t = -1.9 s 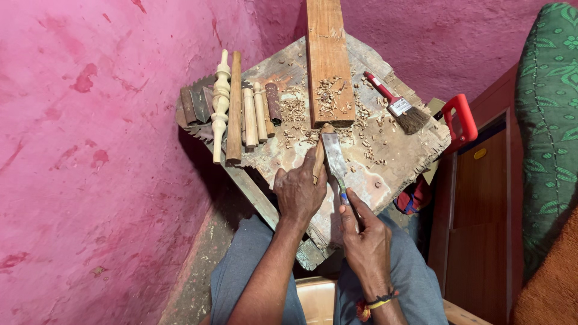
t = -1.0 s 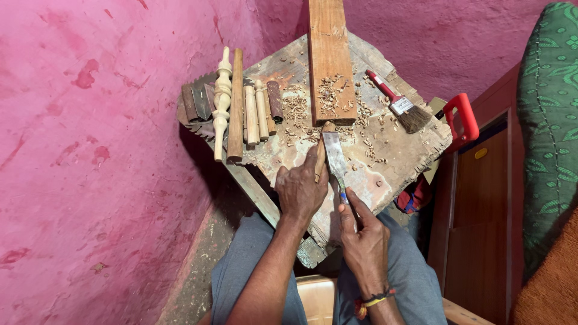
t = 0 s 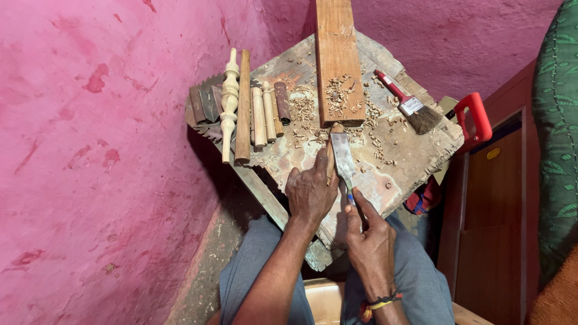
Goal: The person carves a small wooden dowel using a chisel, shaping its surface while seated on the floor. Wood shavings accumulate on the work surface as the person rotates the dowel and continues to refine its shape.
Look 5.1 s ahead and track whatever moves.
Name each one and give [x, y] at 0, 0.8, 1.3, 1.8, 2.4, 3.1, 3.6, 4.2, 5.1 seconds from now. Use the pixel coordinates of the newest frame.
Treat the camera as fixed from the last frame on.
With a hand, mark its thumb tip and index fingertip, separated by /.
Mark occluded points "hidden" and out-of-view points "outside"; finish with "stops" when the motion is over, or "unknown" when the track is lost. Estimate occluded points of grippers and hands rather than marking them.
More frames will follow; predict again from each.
wood chisel with blue collar: [349, 187] [349, 187] [350, 170] [352, 186] [354, 183] [353, 189] [351, 181] [353, 178] [353, 191]
left hand: [335, 177]/[321, 148] [335, 178]/[320, 148] [336, 170]/[321, 146] [335, 175]/[321, 149] [334, 169]/[322, 147] [335, 174]/[321, 152] [335, 162]/[321, 140] [336, 174]/[323, 155] [336, 176]/[322, 149]
right hand: [350, 208]/[358, 192] [350, 211]/[358, 195] [352, 196]/[362, 180] [353, 207]/[363, 191] [355, 198]/[363, 182] [351, 195]/[359, 178] [353, 191]/[359, 177] [356, 212]/[362, 198] [355, 198]/[360, 182]

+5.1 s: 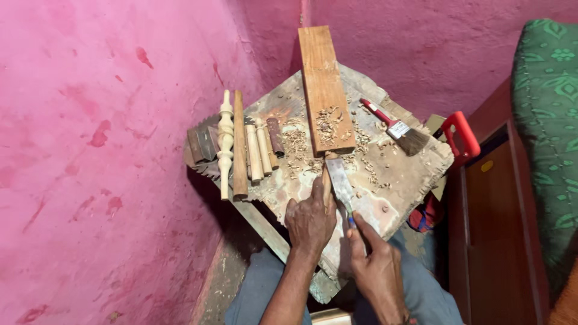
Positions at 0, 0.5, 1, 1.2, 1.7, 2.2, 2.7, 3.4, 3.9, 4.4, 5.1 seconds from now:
wood chisel with blue collar: [349, 210] [350, 202] [351, 200] [349, 196] [352, 195] [352, 195] [350, 195] [351, 198] [350, 199] [353, 204] [353, 205]
small wooden dowel with notched head: [326, 184] [326, 175] [327, 175] [326, 174] [327, 173] [328, 172] [327, 174] [328, 176] [327, 175] [330, 183] [329, 176]
left hand: [332, 196]/[316, 171] [329, 183]/[315, 160] [332, 187]/[317, 167] [330, 188]/[318, 169] [332, 193]/[319, 173] [330, 187]/[318, 166] [332, 193]/[320, 172] [330, 194]/[317, 169] [331, 188]/[317, 168] [335, 192]/[319, 169] [332, 177]/[319, 154]
right hand: [351, 217]/[354, 200] [347, 206]/[353, 187] [357, 223]/[360, 205] [355, 224]/[359, 207] [357, 223]/[361, 207] [355, 222]/[359, 205] [354, 223]/[359, 206] [354, 218]/[360, 203] [356, 228]/[361, 211] [355, 223]/[360, 206] [352, 210]/[357, 190]

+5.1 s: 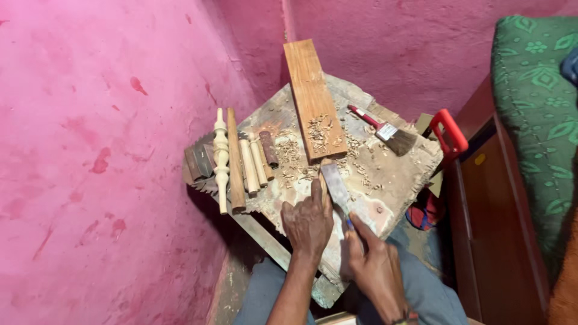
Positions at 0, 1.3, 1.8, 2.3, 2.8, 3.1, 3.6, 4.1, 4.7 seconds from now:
wood chisel with blue collar: [347, 214] [348, 217] [347, 213] [347, 214] [346, 212] [351, 225] [346, 203] [350, 215] [375, 202]
left hand: [327, 189]/[312, 168] [328, 196]/[315, 177] [328, 195]/[314, 177] [328, 196]/[315, 176] [329, 199]/[316, 177] [331, 202]/[317, 181] [330, 194]/[316, 175] [329, 197]/[315, 178] [323, 192]/[318, 187]
right hand: [347, 219]/[350, 199] [353, 230]/[356, 213] [351, 226]/[354, 208] [351, 230]/[354, 211] [354, 237]/[357, 219] [350, 229]/[353, 208] [350, 222]/[353, 204] [352, 228]/[355, 208] [381, 225]/[369, 213]

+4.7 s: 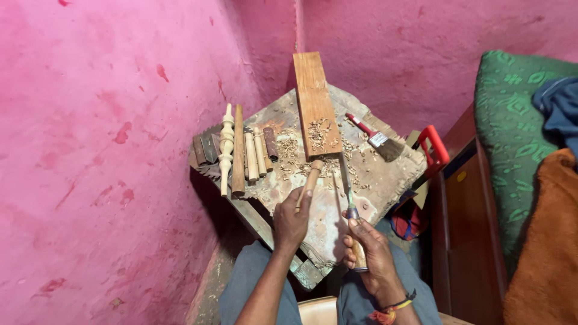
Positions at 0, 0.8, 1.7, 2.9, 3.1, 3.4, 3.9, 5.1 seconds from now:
wood chisel with blue collar: [351, 206] [349, 237] [312, 167] [312, 176] [313, 177] [311, 184] [309, 187] [291, 197]
small wooden dowel with notched head: [309, 185] [277, 199] [283, 178] [288, 175] [286, 173] [289, 174] [285, 171] [273, 163]
left hand: [307, 195]/[303, 192] [274, 197]/[282, 198] [276, 162]/[289, 164] [280, 158]/[295, 165] [279, 155]/[293, 165] [283, 156]/[293, 166] [275, 154]/[290, 154] [267, 147]/[267, 134]
right hand: [354, 224]/[345, 216] [356, 222]/[328, 223] [310, 152]/[304, 151] [315, 163]/[307, 171] [319, 166]/[311, 170] [313, 173]/[303, 175] [320, 167]/[297, 176] [282, 188]/[287, 169]

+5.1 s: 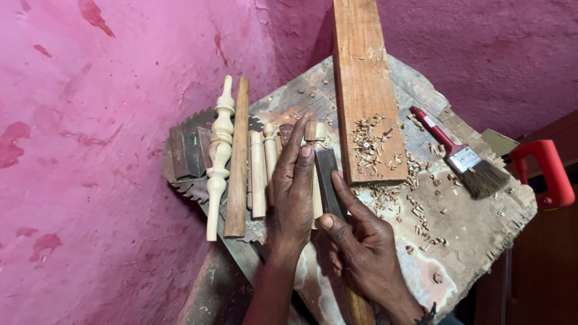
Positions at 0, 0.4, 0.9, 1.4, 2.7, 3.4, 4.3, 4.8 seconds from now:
wood chisel with blue collar: [340, 237] [348, 235] [355, 232] [358, 234] [373, 228] [346, 233] stops
small wooden dowel with notched head: [316, 177] [326, 178] [325, 178] [306, 179] [324, 187] [320, 182] [317, 190] [319, 202]
left hand: [308, 147]/[307, 116] [317, 148]/[315, 117] [314, 150]/[314, 121] [294, 149]/[306, 130] [307, 154]/[331, 143] [312, 150]/[312, 124] [328, 153]/[321, 131] [333, 155]/[327, 152]
right hand: [327, 222]/[335, 179] [332, 218]/[341, 176] [355, 210]/[344, 176] [366, 200]/[341, 177] [384, 196]/[357, 179] [341, 214]/[342, 174] [332, 217]/[336, 168] [335, 216]/[338, 168]

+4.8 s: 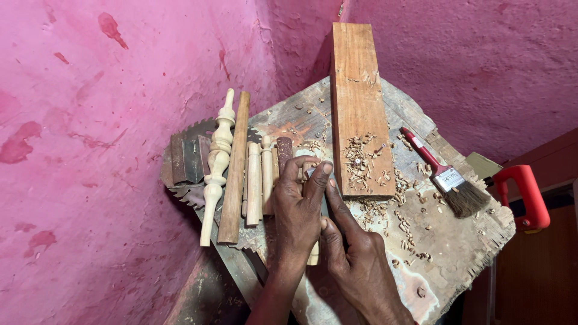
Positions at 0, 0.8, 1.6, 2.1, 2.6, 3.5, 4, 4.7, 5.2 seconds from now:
wood chisel with blue collar: [337, 246] [333, 241] [335, 240] [336, 241] [338, 240] [346, 237] stops
small wooden dowel with notched head: [312, 212] [309, 198] [311, 197] [313, 199] [316, 202] [314, 190] [315, 192] [327, 201] [318, 197]
left hand: [327, 168]/[322, 165] [318, 169]/[300, 140] [321, 169]/[302, 140] [323, 169]/[309, 147] [328, 174]/[324, 177] [331, 181]/[314, 140] [331, 180]/[316, 149] [335, 175]/[327, 161] [314, 173]/[311, 147]
right hand: [327, 227]/[331, 181] [325, 226]/[330, 183] [325, 221]/[329, 177] [328, 226]/[334, 187] [331, 220]/[337, 182] [334, 217]/[341, 180] [333, 214]/[342, 173] [341, 213]/[353, 175] [332, 214]/[341, 172]

